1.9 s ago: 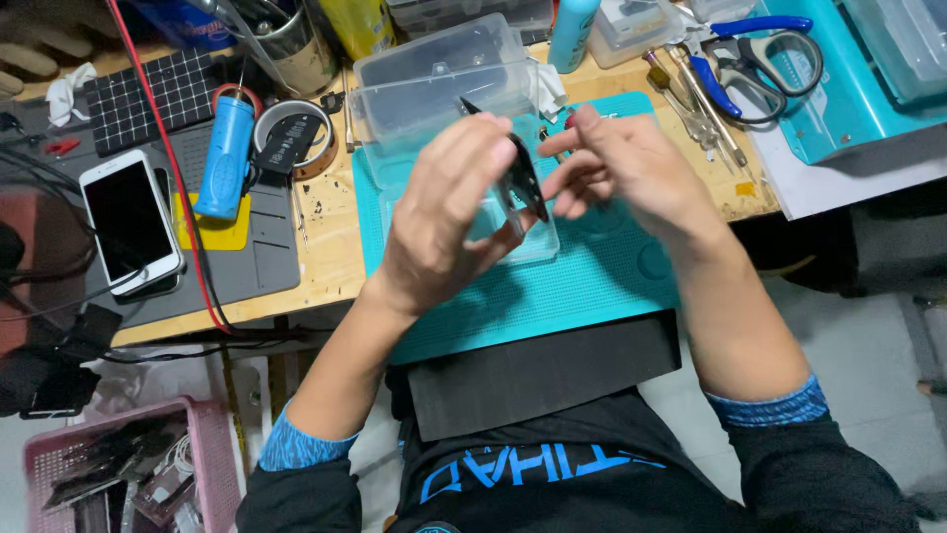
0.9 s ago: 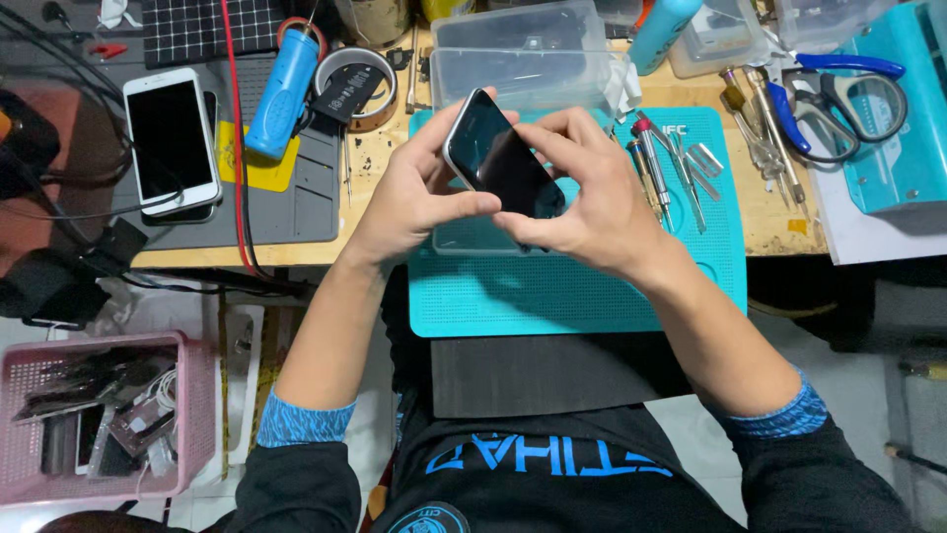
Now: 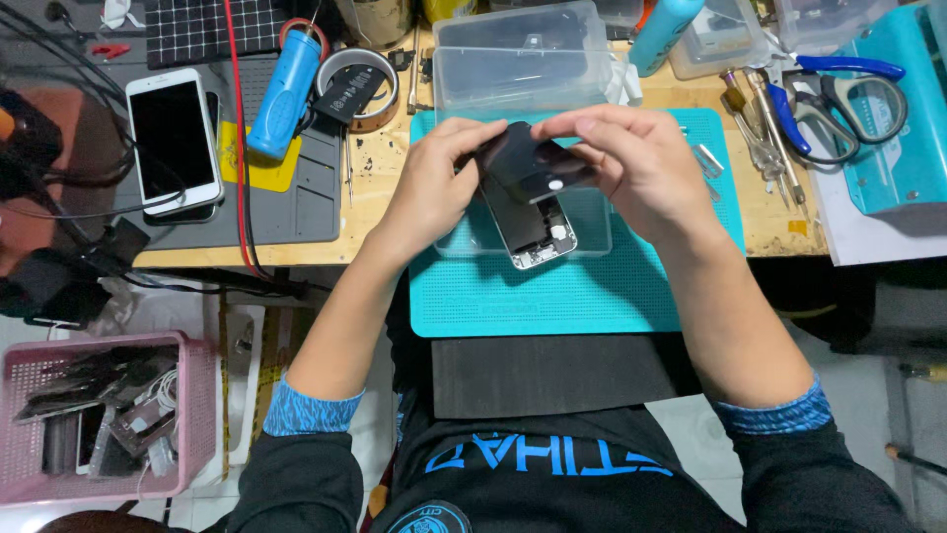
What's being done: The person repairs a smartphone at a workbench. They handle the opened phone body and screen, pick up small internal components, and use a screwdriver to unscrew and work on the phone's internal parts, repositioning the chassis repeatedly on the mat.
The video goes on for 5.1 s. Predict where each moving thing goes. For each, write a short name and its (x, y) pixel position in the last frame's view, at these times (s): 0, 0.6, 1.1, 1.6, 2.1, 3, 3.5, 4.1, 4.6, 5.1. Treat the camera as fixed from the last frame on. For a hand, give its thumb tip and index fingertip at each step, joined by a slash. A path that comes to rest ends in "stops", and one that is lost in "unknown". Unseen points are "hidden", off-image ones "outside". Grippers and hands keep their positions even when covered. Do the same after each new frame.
silver phone chassis: (524, 210) (522, 215) (522, 214) (545, 215) stops
black phone screen assembly: (533, 163) (522, 114) (514, 84) (503, 84) (500, 89) stops
left hand: (477, 160)/(506, 121) (489, 150)/(493, 134) (488, 138)/(475, 139) (493, 145)/(474, 147) (494, 146)/(476, 151) (488, 144)/(468, 155) stops
right hand: (585, 131)/(554, 125) (555, 104)/(542, 93) (634, 67)/(613, 85) (602, 98)/(585, 129) (558, 117)/(551, 146) (602, 94)/(580, 124) (587, 91)/(570, 122) (611, 83)/(598, 108) (610, 87)/(594, 117) (552, 112)/(547, 141)

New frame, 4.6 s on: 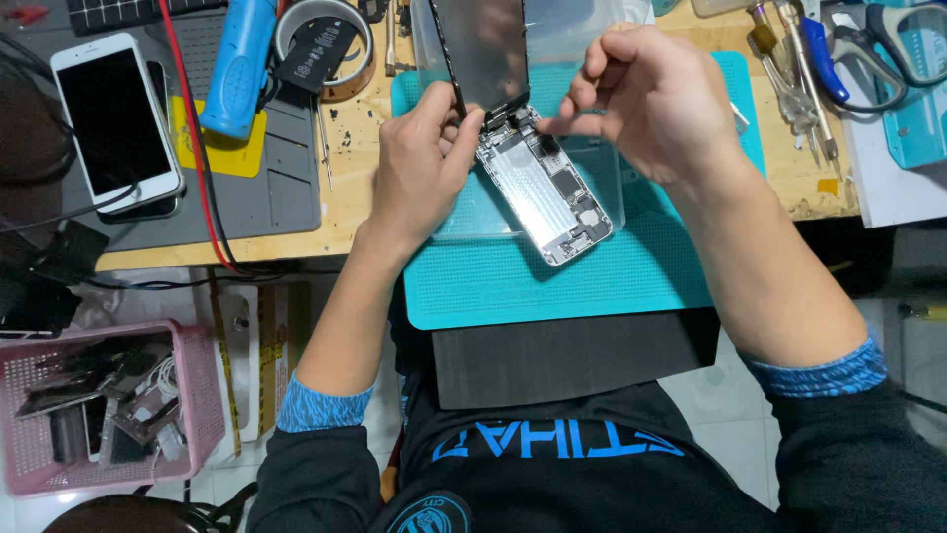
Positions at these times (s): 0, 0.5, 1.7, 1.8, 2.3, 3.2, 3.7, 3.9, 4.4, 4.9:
left hand: (478, 110)/(459, 126) (479, 110)/(456, 128) (481, 109)/(458, 123) (482, 109)/(460, 123) (479, 110)/(460, 126) (479, 109)/(458, 126) (480, 110)/(462, 122) (481, 110)/(462, 123) (478, 108)/(460, 122) (479, 94)/(467, 107)
right hand: (619, 34)/(601, 72) (553, 70)/(548, 104) (591, 40)/(580, 79) (596, 39)/(583, 78) (619, 31)/(607, 66) (602, 41)/(591, 78) (589, 42)/(580, 80) (606, 33)/(597, 66) (633, 28)/(622, 64) (657, 15)/(619, 24)

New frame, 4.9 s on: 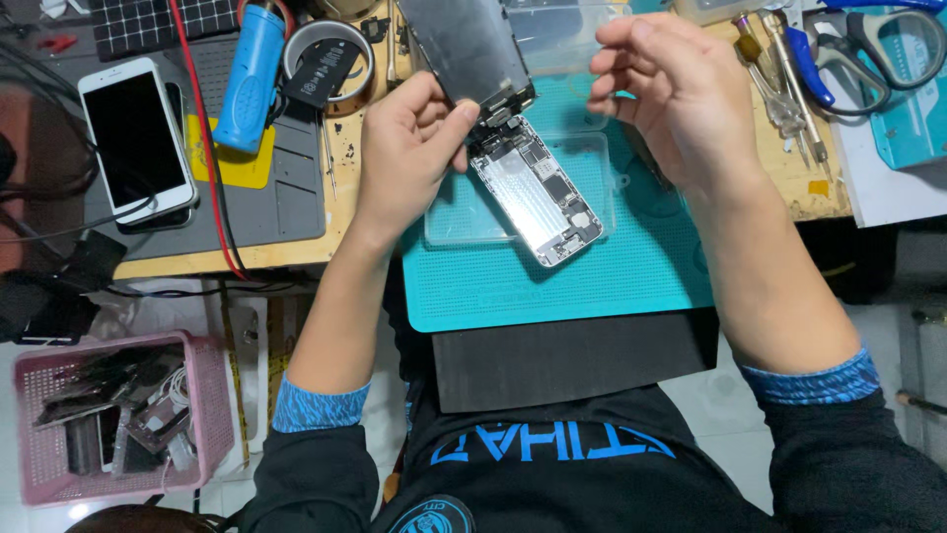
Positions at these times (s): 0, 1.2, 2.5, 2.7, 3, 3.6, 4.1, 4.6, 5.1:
silver phone chassis: (536, 191) (477, 158) (476, 204) (476, 204) (477, 203) (479, 201) (478, 201) (465, 190) (466, 194)
black phone screen assembly: (468, 47) (588, 48) (515, 93) (509, 84) stops
left hand: (477, 105)/(465, 118) (432, 117)/(408, 80) (434, 217)/(402, 147) (434, 217)/(401, 147) (435, 217)/(402, 147) (437, 213)/(405, 146) (437, 214)/(404, 146) (428, 212)/(391, 137) (431, 217)/(394, 145)
right hand: (645, 27)/(609, 37) (651, 52)/(646, 45) (550, 82)/(539, 61) (530, 113)/(506, 102) (513, 139)/(490, 127) (520, 134)/(502, 122) (520, 132)/(501, 124) (557, 116)/(541, 103) (511, 125)/(489, 123)

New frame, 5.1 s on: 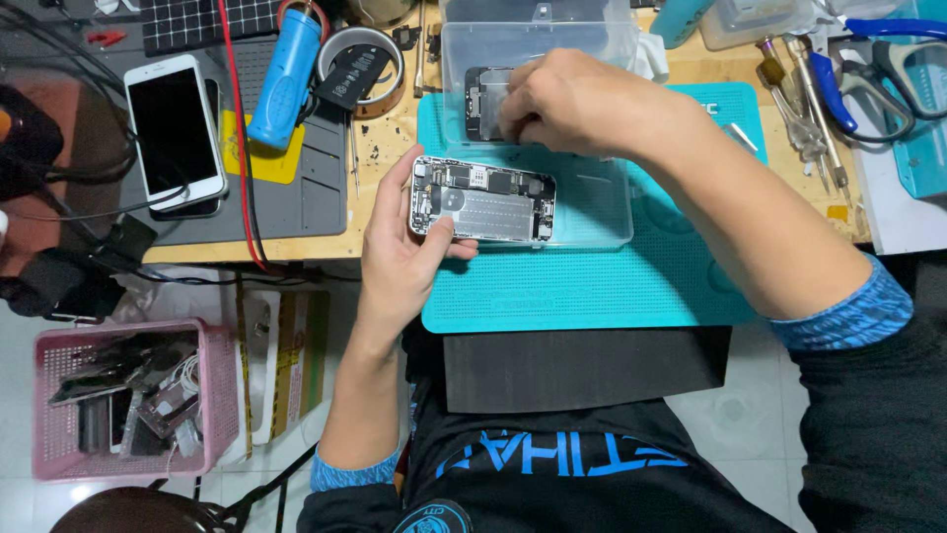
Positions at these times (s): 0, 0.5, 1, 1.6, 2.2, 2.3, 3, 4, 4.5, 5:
silver phone chassis: (482, 200) (484, 202) (498, 189) (550, 84) (527, 173) (526, 179) (539, 200) (542, 181) (555, 250) (558, 241)
clear hinged plastic box: (536, 136) (536, 136) (536, 136) (536, 136) (536, 136) (536, 136) (536, 136) (528, 103) (538, 99) (540, 106)
gold precision screwdriver: (662, 160) (662, 160) (662, 160) (662, 160) (662, 160) (662, 160) (646, 136) (644, 45) (657, 35) (759, 134)
left hand: (447, 220)/(416, 148) (449, 220)/(417, 150) (459, 204)/(435, 124) (520, 117)/(532, 76) (516, 210)/(487, 97) (512, 215)/(485, 104) (491, 233)/(478, 154) (508, 229)/(510, 137) (533, 290)/(539, 220) (562, 250)/(552, 197)
right hand: (530, 135)/(510, 132) (525, 131)/(511, 129) (552, 167)/(537, 152) (625, 71)/(603, 67) (684, 96)/(679, 77) (698, 99)/(695, 80) (639, 147)/(653, 149) (602, 41)/(619, 50) (611, 28)/(625, 20) (726, 87)/(682, 129)

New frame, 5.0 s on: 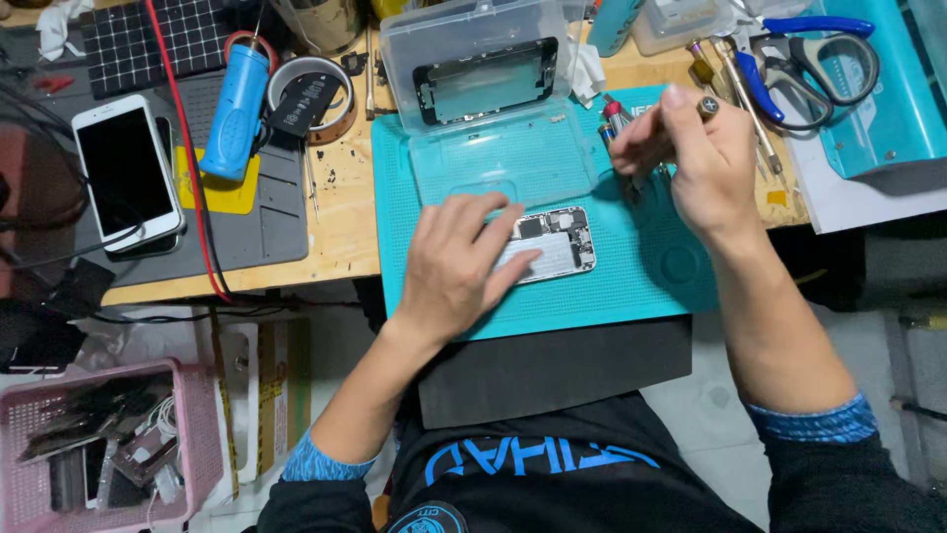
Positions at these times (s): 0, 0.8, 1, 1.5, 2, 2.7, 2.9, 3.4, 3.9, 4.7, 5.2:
silver phone chassis: (525, 247) (523, 251) (523, 251) (523, 251) (527, 248) (508, 206) stops
clear hinged plastic box: (493, 118) (493, 122) (485, 99) (472, 31) (476, 46) stops
gold precision screwdriver: (678, 130) (583, 184) (588, 180) (570, 99) (633, 113) (588, 117) (584, 123) (581, 125) (583, 130) (583, 142) (577, 135)
left hand: (529, 255)/(513, 205) (411, 70)/(409, 72) (398, 31)/(397, 40) outside (537, 272)/(533, 189) (545, 247)/(543, 160) (545, 246)/(545, 154) (542, 242)/(544, 156) (542, 234)/(547, 144) (553, 200)/(542, 123) (541, 240)/(518, 149)
right hand: (664, 88)/(629, 130) (581, 205)/(567, 185) (593, 188)/(584, 178) (566, 113)/(559, 93) (645, 71)/(604, 110) (582, 166)/(612, 94) (580, 170)/(606, 102) (572, 167)/(591, 104) (569, 150)/(574, 108) (578, 148)/(583, 102) (570, 162)/(573, 94)

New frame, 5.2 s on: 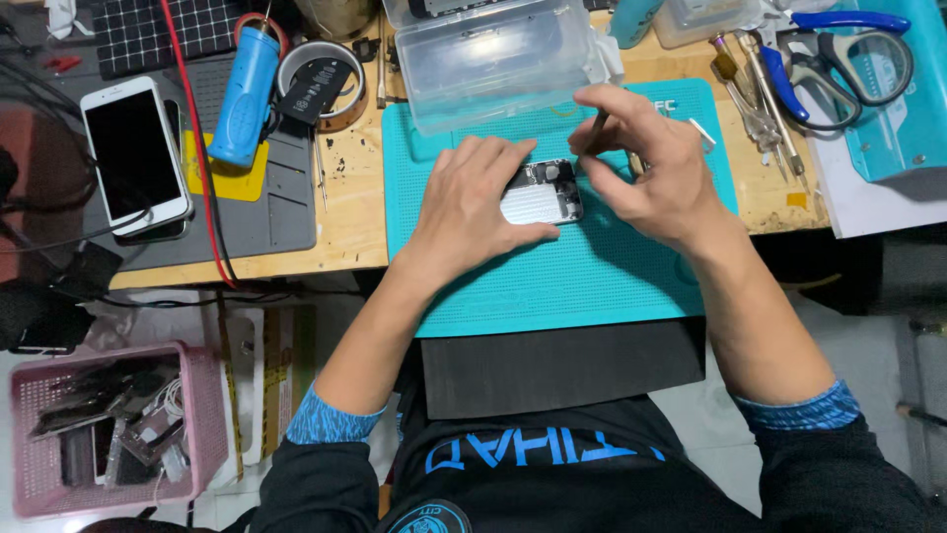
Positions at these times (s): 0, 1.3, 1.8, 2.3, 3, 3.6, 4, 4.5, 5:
gold precision screwdriver: (595, 133) (602, 133) (629, 90) (620, 104) (610, 121) (590, 113) stops
left hand: (550, 236)/(530, 142) (507, 168)/(506, 144) (501, 157)/(504, 140) (529, 191)/(522, 150) (537, 236)/(527, 157) stops
right hand: (583, 157)/(589, 88) (577, 170)/(606, 76) (595, 114)/(622, 40) unknown

